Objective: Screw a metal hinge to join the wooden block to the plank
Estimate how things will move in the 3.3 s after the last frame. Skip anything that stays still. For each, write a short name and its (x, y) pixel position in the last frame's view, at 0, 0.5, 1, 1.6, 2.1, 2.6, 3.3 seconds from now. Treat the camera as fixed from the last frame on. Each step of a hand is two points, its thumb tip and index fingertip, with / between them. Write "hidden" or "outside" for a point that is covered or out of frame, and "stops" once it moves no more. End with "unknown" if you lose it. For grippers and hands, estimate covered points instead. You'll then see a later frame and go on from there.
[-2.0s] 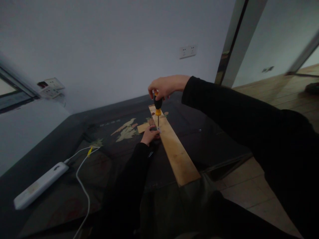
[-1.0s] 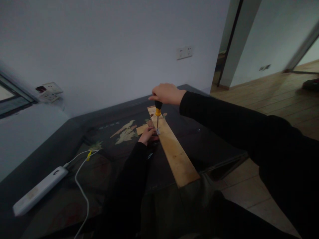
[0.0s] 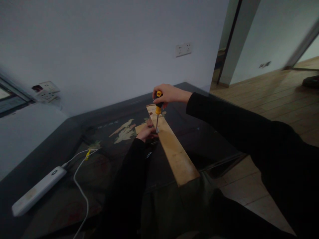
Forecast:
yellow and black screwdriver: (159, 108) (155, 103) (173, 101) (181, 116) (179, 120) stops
right hand: (155, 103)/(153, 100) (150, 99)/(150, 95) (177, 96)/(181, 94) (182, 119)/(180, 117) (181, 123)/(177, 122) (180, 124)/(177, 123) (179, 122)/(178, 121)

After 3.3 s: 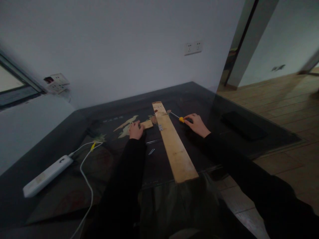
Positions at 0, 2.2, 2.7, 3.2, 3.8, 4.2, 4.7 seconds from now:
right hand: (184, 120)/(183, 120) (147, 129)/(148, 126) unknown

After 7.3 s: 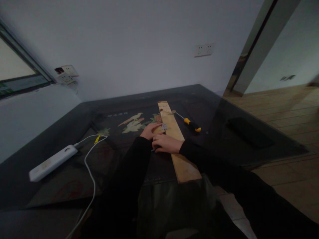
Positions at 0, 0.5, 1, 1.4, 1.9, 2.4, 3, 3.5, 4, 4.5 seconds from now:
yellow and black screwdriver: (189, 122) (189, 122) (189, 122) (189, 122) (189, 122) (189, 122) (189, 122) (189, 122) (191, 115) (181, 98)
small silver screw: (154, 149) (155, 149) (159, 134) (163, 121) (162, 123) stops
right hand: (155, 152)/(155, 149) (155, 152)/(155, 150) (158, 132)/(160, 131) (162, 116)/(161, 114) (161, 121)/(161, 120) (161, 122)/(161, 122) (163, 122)/(160, 119) (189, 130)/(190, 120) (192, 120)/(191, 113) (188, 97)/(192, 92)

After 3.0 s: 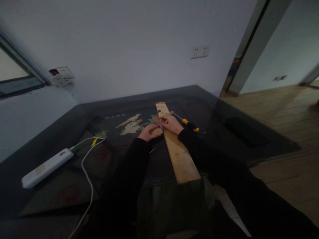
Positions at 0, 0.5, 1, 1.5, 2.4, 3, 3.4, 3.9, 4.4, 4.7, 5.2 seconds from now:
yellow and black screwdriver: (187, 123) (187, 123) (188, 115) (178, 99) (178, 108) (178, 108) (176, 108) (164, 105) (153, 109) (153, 107) (151, 105)
right hand: (161, 123)/(158, 120) (187, 131)/(188, 121) (190, 120)/(189, 113) (185, 98)/(189, 93) (184, 103)/(185, 97) (183, 104)/(185, 98) (178, 104)/(181, 97) (164, 103)/(162, 92) (146, 109)/(143, 98) (144, 104)/(143, 94) (145, 102)/(140, 95)

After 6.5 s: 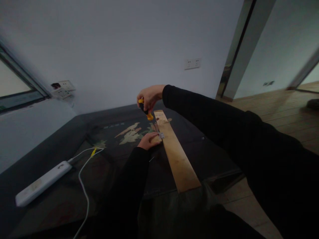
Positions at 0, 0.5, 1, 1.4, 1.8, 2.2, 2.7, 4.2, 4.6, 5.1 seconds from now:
yellow and black screwdriver: (149, 115) (149, 114) (149, 115) (149, 115) (150, 115) (148, 115) (148, 116) (150, 115) (151, 116) (142, 121)
right hand: (143, 113)/(139, 109) (138, 109)/(139, 107) (139, 109)/(139, 105) (138, 108)/(139, 106) (138, 109)/(140, 104) (141, 110)/(139, 108) (138, 109)/(138, 107) (143, 108)/(142, 105) (144, 110)/(144, 107) (143, 114)/(136, 108)

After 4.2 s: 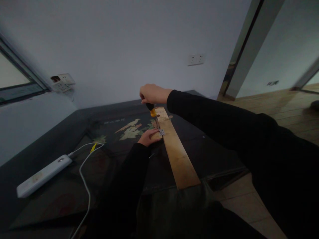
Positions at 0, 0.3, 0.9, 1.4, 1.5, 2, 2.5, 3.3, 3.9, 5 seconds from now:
yellow and black screwdriver: (152, 111) (152, 112) (143, 117) (146, 117) (147, 117) (147, 118) (149, 116) stops
right hand: (144, 104)/(143, 101) (146, 106)/(145, 102) (144, 109)/(137, 103) (141, 116)/(133, 116) (139, 115)/(135, 112) (137, 113)/(134, 113) (138, 110)/(137, 110) (137, 109)/(141, 105) (139, 110)/(140, 108) (137, 109)/(140, 105)

